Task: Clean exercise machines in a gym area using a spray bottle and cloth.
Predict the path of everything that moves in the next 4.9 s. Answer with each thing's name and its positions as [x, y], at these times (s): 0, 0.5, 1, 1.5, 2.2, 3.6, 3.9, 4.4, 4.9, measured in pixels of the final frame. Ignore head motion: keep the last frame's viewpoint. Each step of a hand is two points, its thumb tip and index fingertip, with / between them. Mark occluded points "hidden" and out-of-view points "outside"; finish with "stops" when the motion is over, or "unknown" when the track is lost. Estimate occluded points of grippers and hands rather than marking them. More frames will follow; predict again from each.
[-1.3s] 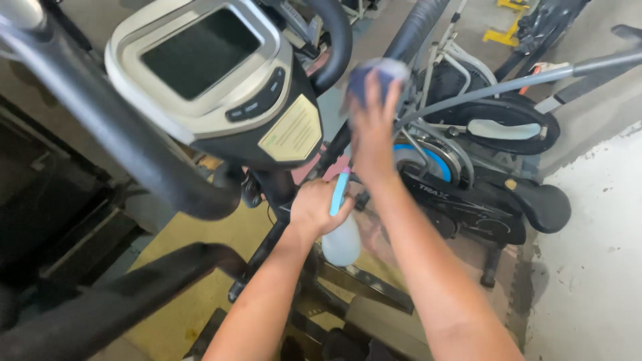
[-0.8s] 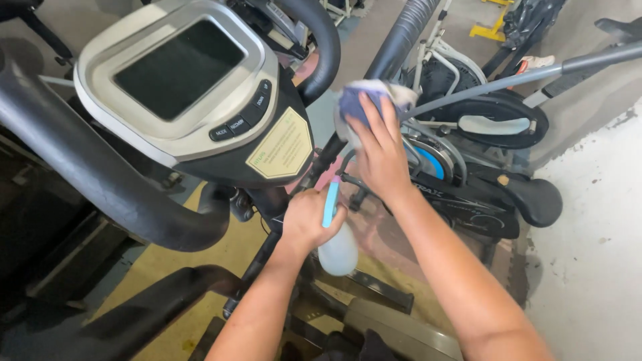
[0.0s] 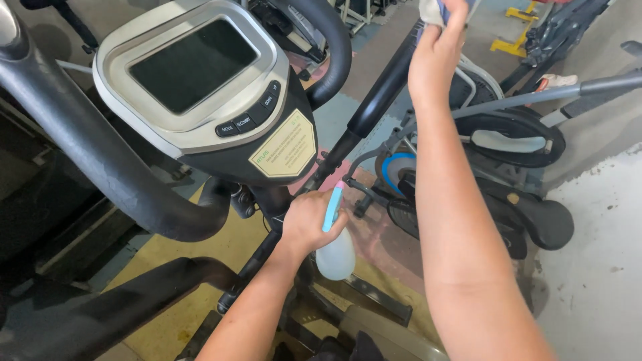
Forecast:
translucent spray bottle with blue and pink trigger: [334, 239] [324, 243] [322, 245] [323, 250] [345, 255] [369, 347] [374, 360] [347, 335] [344, 302]
purple and grey cleaning cloth: [439, 12] [361, 114] [358, 75] [337, 148] [369, 255] outside outside outside [376, 297]
left hand: [343, 212]/[336, 206] [335, 216]/[330, 205] [334, 220]/[327, 214] [333, 223]/[327, 215] [358, 252]/[359, 230] outside/[399, 349] outside/[399, 354] [354, 347]/[374, 320] [346, 312]/[369, 291]
right hand: [434, 26]/outside [362, 129]/[373, 103] [352, 124]/[339, 95] [327, 182]/[327, 175] [375, 247]/[367, 224] outside outside outside [376, 306]/[378, 284]

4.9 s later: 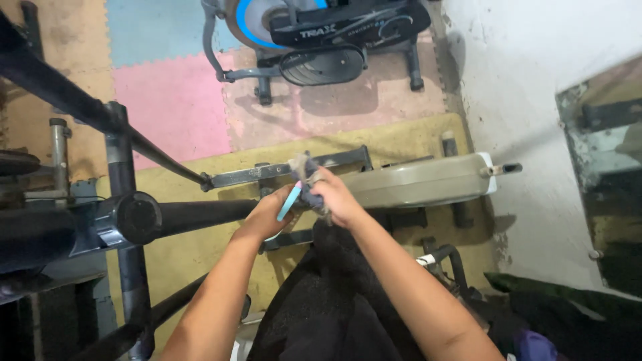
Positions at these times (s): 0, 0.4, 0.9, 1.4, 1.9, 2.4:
translucent spray bottle with blue and pink trigger: [284, 209] [267, 203] [255, 198] [266, 157] [289, 1] outside
purple and grey cleaning cloth: [309, 180] [292, 169] [274, 155] [281, 97] outside outside
left hand: [292, 215]/[298, 182] [279, 202]/[284, 170] [272, 193]/[272, 164] [279, 147]/[276, 111] outside outside
right hand: [313, 189]/[304, 166] [292, 177]/[284, 150] [275, 165]/[267, 134] [276, 104]/[275, 84] outside outside

